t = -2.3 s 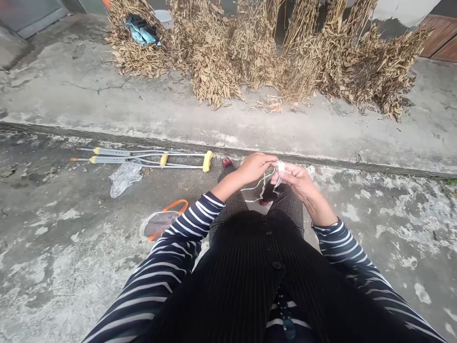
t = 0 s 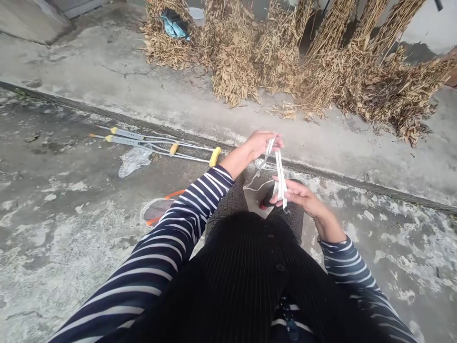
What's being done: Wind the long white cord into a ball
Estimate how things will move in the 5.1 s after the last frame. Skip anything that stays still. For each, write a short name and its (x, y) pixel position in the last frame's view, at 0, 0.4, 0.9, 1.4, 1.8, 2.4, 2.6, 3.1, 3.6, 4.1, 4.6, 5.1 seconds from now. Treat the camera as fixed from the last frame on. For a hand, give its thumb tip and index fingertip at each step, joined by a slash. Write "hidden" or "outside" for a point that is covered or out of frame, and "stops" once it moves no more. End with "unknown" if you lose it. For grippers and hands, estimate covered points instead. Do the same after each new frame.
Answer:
long white cord: (281, 181) (284, 184) (284, 178) (293, 175) (298, 161) (287, 173) (277, 168) (279, 178) (287, 181) (296, 164) (277, 178) (278, 182)
left hand: (278, 136)/(281, 137) (279, 158)/(270, 166) (278, 153)/(268, 157) (285, 181)/(289, 169) (284, 195)/(282, 199) (281, 186)/(281, 193) (280, 141)/(284, 146) (280, 140)/(273, 148) (282, 182)/(286, 172) (281, 192)/(278, 198) (270, 182)/(271, 185) (272, 163)/(269, 166)
right hand: (283, 194)/(271, 177) (284, 191)/(274, 176) (284, 191)/(273, 175) (293, 180)/(282, 163) (295, 163)/(296, 146) (288, 168)/(289, 154) (280, 182)/(275, 172) (281, 196)/(270, 189) (287, 181)/(277, 171) (297, 164)/(295, 146) (283, 183)/(281, 168) (281, 194)/(272, 190)

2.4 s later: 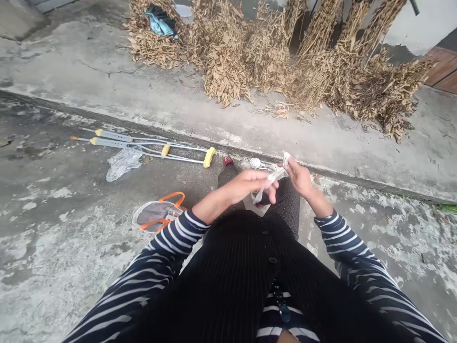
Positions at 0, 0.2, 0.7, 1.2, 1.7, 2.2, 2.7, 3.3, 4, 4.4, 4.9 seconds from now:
long white cord: (281, 170) (272, 165) (274, 175) (282, 177) (290, 161) (272, 175) (273, 179) (285, 178) (300, 160) (296, 151) (269, 166)
left hand: (276, 182)/(276, 189) (274, 139)/(278, 144) (273, 138)/(267, 146) (277, 179)/(281, 169) (276, 189)/(274, 195) (265, 179)/(266, 182) (266, 161)/(263, 164) (279, 181)/(282, 172) (275, 175)/(279, 177) (267, 183)/(270, 185) (267, 156)/(270, 165)
right hand: (282, 165)/(283, 152) (275, 179)/(270, 170) (277, 193)/(265, 186) (282, 178)/(271, 168) (291, 160)/(288, 144) (278, 180)/(276, 165) (276, 191)/(268, 187) (286, 178)/(276, 171) (298, 162)/(292, 147) (294, 151)/(297, 135) (274, 187)/(275, 175)

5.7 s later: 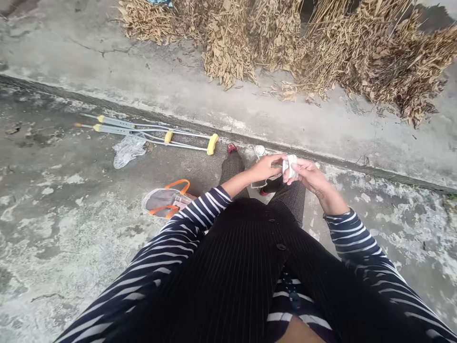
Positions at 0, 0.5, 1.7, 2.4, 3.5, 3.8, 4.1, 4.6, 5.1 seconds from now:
long white cord: (290, 166) (304, 144) (342, 105) (310, 94) (296, 102) (294, 98) (297, 100) (304, 101) (292, 124)
left hand: (283, 170)/(291, 159) (285, 168)/(284, 172) (279, 148)/(279, 151) (294, 136)/(295, 141) (294, 119)/(294, 112) (283, 114)/(287, 113) (274, 115)/(282, 112) (287, 132)/(282, 134) (272, 141)/(275, 147)
right hand: (291, 165)/(279, 160) (301, 148)/(298, 129) (313, 133)/(327, 73) (298, 127)/(299, 82) (290, 136)/(274, 90) (292, 133)/(276, 84) (293, 137)/(279, 92) (300, 135)/(288, 91) (303, 143)/(282, 122)

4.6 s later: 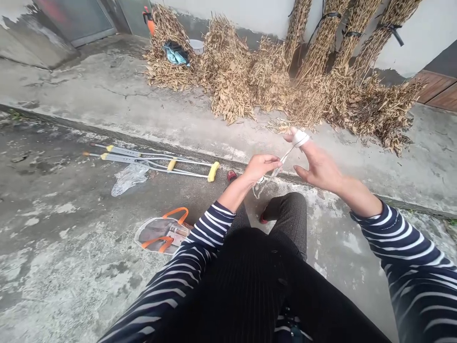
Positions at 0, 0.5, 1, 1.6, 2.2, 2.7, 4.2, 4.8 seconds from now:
long white cord: (298, 140) (290, 156) (277, 179) (298, 165) (301, 154) (289, 165) (310, 158) (306, 156)
left hand: (286, 163)/(281, 165) (275, 173)/(276, 177) (281, 145)/(280, 150) (283, 173)/(285, 163) (287, 173)/(287, 178) (274, 171)/(276, 178) (284, 174)/(284, 166) (289, 167)/(289, 166)
right hand: (297, 166)/(286, 134) (301, 171)/(281, 154) (292, 200)/(267, 190) (292, 200)/(286, 155) (296, 185)/(292, 145) (302, 177)/(278, 168) (297, 196)/(306, 143) (293, 198)/(299, 137)

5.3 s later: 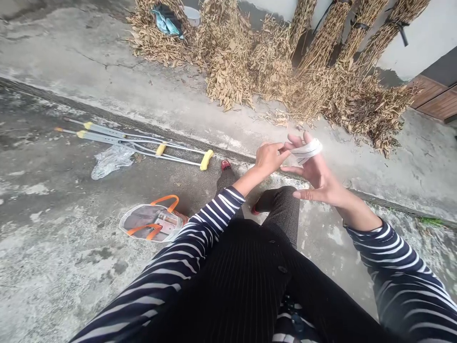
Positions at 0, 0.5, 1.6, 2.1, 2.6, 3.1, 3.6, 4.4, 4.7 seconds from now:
long white cord: (307, 150) (311, 143) (274, 187) (295, 173) (305, 155) (284, 170) (278, 184) (293, 165) (299, 155)
left hand: (288, 152)/(284, 156) (282, 159)/(281, 167) (280, 135)/(276, 146) (285, 178)/(290, 170) (283, 183)/(281, 189) (264, 166)/(260, 174) (276, 159)/(267, 160) (284, 167)/(286, 167) (287, 170)/(286, 172)
right hand: (293, 196)/(302, 127) (294, 182)/(306, 119) (283, 220)/(261, 199) (302, 208)/(291, 159) (303, 191)/(300, 142) (296, 190)/(275, 175) (292, 220)/(268, 191) (306, 190)/(285, 149) (310, 182)/(293, 137)

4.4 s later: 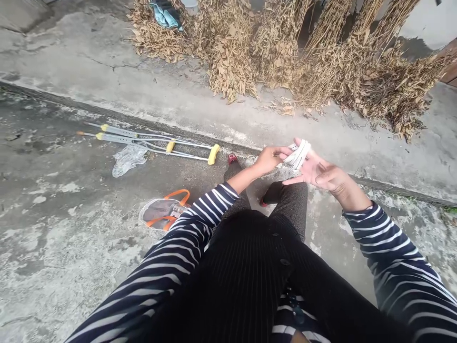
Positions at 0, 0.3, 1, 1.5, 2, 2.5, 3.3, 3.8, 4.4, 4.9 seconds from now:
long white cord: (298, 154) (305, 143) (313, 136) (311, 136) (297, 154) (290, 164) (294, 161) (292, 165) (298, 160) (296, 162)
left hand: (289, 158)/(292, 158) (293, 161)/(292, 162) (278, 154)/(279, 146) (283, 171)/(281, 175) (274, 154)/(272, 160) (283, 153)/(286, 151) (275, 155)/(271, 161) (285, 160)/(284, 163) (288, 168)/(296, 157) (287, 155)/(288, 162)
right hand: (312, 181)/(289, 138) (316, 172)/(297, 125) (321, 169)/(305, 116) (310, 172)/(304, 119) (305, 178)/(288, 159) (296, 202)/(279, 162) (301, 185)/(283, 165) (299, 196)/(283, 164) (304, 183)/(286, 147) (304, 163)/(293, 162)

